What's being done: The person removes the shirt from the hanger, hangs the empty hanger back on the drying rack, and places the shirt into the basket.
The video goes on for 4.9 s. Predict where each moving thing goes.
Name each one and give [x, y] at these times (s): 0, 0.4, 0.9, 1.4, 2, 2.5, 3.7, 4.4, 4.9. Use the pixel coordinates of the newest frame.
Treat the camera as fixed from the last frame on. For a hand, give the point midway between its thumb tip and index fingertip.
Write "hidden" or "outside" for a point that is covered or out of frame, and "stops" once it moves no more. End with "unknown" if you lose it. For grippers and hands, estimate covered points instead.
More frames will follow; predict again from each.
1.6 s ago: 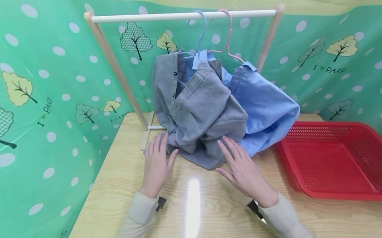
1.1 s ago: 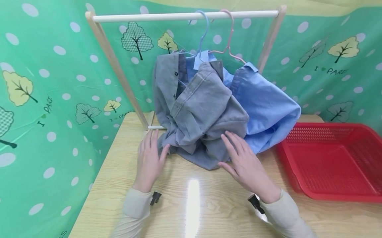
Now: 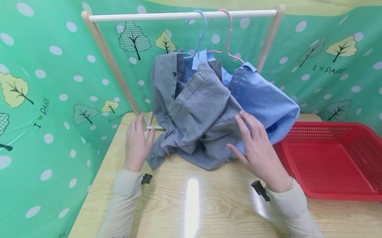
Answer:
left hand: [144, 121] [138, 115] [133, 108] [126, 105] [125, 100] [130, 99] stops
right hand: [231, 131] [235, 126] [237, 120] [235, 120] [232, 114] [236, 110] [234, 109] [236, 106] [239, 104]

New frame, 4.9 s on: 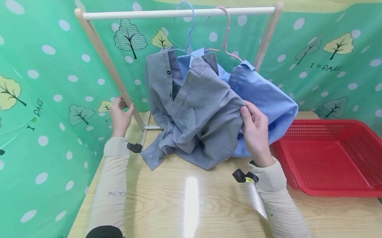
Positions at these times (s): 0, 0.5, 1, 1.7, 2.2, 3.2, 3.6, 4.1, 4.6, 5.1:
gray button-up shirt: [194, 110] [197, 108] [196, 108] [197, 107] [198, 110] [197, 118] [197, 123] [197, 130] [196, 134] [196, 137]
light blue wire hanger: [189, 56] [193, 54] [192, 51] [193, 51] [194, 56] [195, 70] [195, 78] [194, 90] [195, 98] [195, 106]
right hand: [238, 103] [243, 102] [245, 99] [250, 100] [252, 104] [253, 114] [253, 119] [253, 125] [253, 130] [253, 133]

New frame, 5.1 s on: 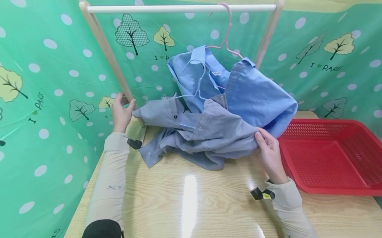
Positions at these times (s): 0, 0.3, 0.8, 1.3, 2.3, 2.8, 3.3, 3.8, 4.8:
light blue wire hanger: [196, 102] [196, 107] [195, 110] [195, 110] [194, 114] [193, 114] [191, 114] [191, 115] [192, 118]
left hand: [128, 95] [128, 96] [129, 95] [121, 93] [158, 114] stops
right hand: [252, 130] [251, 133] [250, 135] [250, 134] [247, 136] [248, 135] [242, 127] [222, 119] [217, 124]

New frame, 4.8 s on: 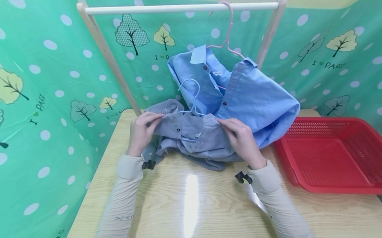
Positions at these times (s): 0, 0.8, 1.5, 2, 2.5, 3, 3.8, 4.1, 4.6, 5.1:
light blue wire hanger: [193, 118] [192, 118] [193, 118] [191, 119] [188, 120] [185, 119] [181, 119] stops
left hand: [159, 116] [158, 117] [159, 116] [173, 115] [176, 116] [171, 114] [164, 112] [163, 112] stops
right hand: [218, 124] [221, 125] [224, 126] [221, 128] [219, 129] [224, 131] [234, 137] [237, 139] [241, 144] [241, 150]

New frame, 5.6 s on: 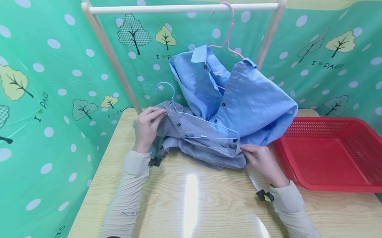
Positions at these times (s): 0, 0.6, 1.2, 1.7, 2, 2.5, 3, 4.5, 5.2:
light blue wire hanger: [179, 118] [178, 119] [179, 119] [180, 120] [181, 120] [182, 120] [182, 120] [190, 119] [196, 118]
left hand: [163, 111] [163, 111] [164, 113] [165, 114] [166, 114] [167, 114] [168, 114] [162, 115] [159, 118]
right hand: [241, 149] [244, 143] [239, 135] [225, 131] [220, 131] [220, 131] [221, 131] [233, 131] [240, 131]

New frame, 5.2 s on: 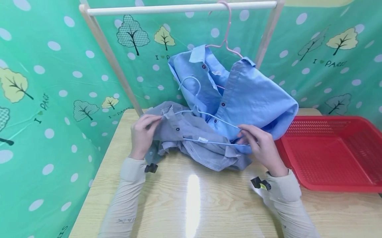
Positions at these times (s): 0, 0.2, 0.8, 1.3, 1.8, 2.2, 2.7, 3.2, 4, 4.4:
light blue wire hanger: [195, 118] [196, 118] [201, 118] [206, 117] [212, 115] [214, 114] [218, 112] [218, 111] [218, 109] [216, 111]
left hand: [158, 118] [157, 119] [154, 122] [152, 123] [151, 127] [151, 127] [150, 129] [149, 127] [143, 117] [132, 105]
right hand: [239, 131] [241, 131] [246, 130] [250, 131] [256, 132] [258, 130] [262, 130] [263, 131] [262, 129] [259, 131]

